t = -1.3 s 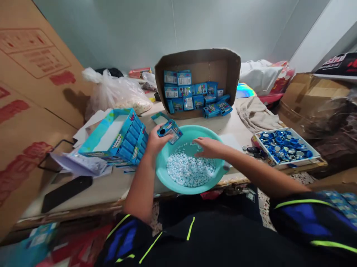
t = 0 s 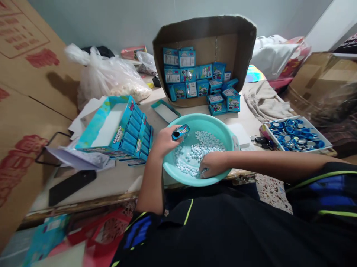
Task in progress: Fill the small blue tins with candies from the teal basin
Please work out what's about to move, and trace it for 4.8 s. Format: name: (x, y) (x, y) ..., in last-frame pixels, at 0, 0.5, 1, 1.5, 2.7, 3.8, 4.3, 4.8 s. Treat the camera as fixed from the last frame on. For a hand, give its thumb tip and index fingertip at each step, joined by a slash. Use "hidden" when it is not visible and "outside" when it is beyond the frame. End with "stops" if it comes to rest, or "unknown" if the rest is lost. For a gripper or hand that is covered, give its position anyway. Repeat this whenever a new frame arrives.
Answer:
small blue candy tin: (180, 133) (185, 139) (179, 139) (191, 123) (187, 139) (191, 143) (192, 143) (192, 140)
handful of pale blue candies: hidden hidden hidden hidden (207, 131) (195, 132) (196, 133) (196, 136)
left hand: (183, 139)/(183, 128) (183, 145)/(187, 134) (181, 143)/(179, 130) (194, 125)/(182, 99) (196, 142)/(196, 129) (198, 146)/(199, 139) (199, 146)/(199, 136) (199, 141)/(196, 138)
right hand: (201, 178)/(201, 176) (207, 167)/(199, 154) (205, 182)/(194, 158) (203, 174)/(192, 163) (197, 131)/(202, 130) (192, 113)/(193, 119) (194, 111)/(191, 121) (199, 107)/(191, 124)

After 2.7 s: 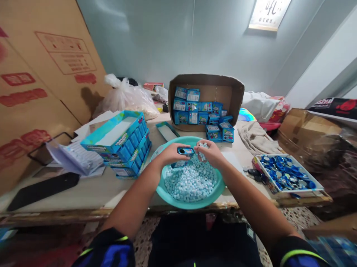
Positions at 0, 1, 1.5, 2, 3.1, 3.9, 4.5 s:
handful of pale blue candies: (202, 150) (191, 148) (192, 150) (192, 152) hidden hidden hidden
left hand: (191, 160)/(193, 149) (193, 165)/(195, 158) (193, 165)/(195, 155) (194, 159)/(191, 156) (194, 153)/(193, 146) (194, 154)/(187, 143) (189, 150)/(176, 147)
right hand: (194, 148)/(198, 148) (191, 131)/(192, 138) (194, 130)/(190, 139) (197, 127)/(189, 141) (191, 144)/(188, 148) (195, 146)/(188, 145) (192, 147)/(183, 142)

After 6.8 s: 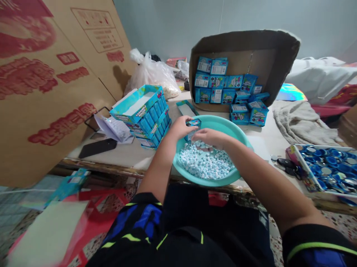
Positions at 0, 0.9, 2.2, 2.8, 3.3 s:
small blue candy tin: (193, 128) (205, 141) (203, 133) (200, 129) (200, 126)
left hand: (197, 129)/(194, 121) (214, 141)/(213, 137) (210, 133)/(209, 127) (206, 131)/(203, 116) (207, 127)/(203, 117)
right hand: (187, 138)/(191, 142) (213, 109)/(214, 112) (215, 102)/(207, 114) (205, 122)/(201, 126) (208, 118)/(204, 117)

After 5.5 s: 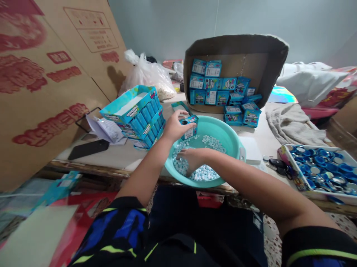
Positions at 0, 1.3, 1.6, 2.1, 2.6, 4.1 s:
small blue candy tin: (190, 127) (191, 138) (200, 145) (200, 146) (197, 143) (189, 138)
left hand: (195, 124)/(188, 115) (197, 140)/(195, 131) (201, 152)/(204, 141) (198, 150)/(202, 136) (196, 146)/(195, 142) (192, 143)/(189, 141)
right hand: (188, 178)/(177, 164) (195, 123)/(197, 129) (196, 116)/(199, 120) (199, 109)/(200, 121) (194, 113)/(194, 129) (194, 130)/(192, 138)

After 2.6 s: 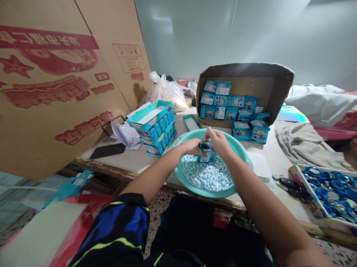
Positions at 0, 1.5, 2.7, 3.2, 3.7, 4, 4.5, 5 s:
small blue candy tin: (206, 153) (199, 147) (200, 149) (201, 148) (201, 147) (201, 149) (210, 134) (239, 132)
right hand: (206, 125)/(205, 139) (205, 141)/(202, 147) (202, 142)/(197, 142) (203, 139)/(201, 137) (208, 139)/(206, 144) (204, 141)/(202, 142) (210, 134)/(216, 121) (234, 134)/(252, 118)

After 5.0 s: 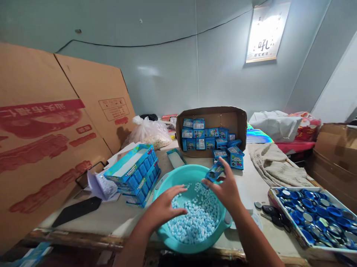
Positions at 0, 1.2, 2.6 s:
small blue candy tin: (215, 173) hidden (240, 183)
left hand: (187, 217)/(188, 189) (170, 236)/(178, 235) unknown

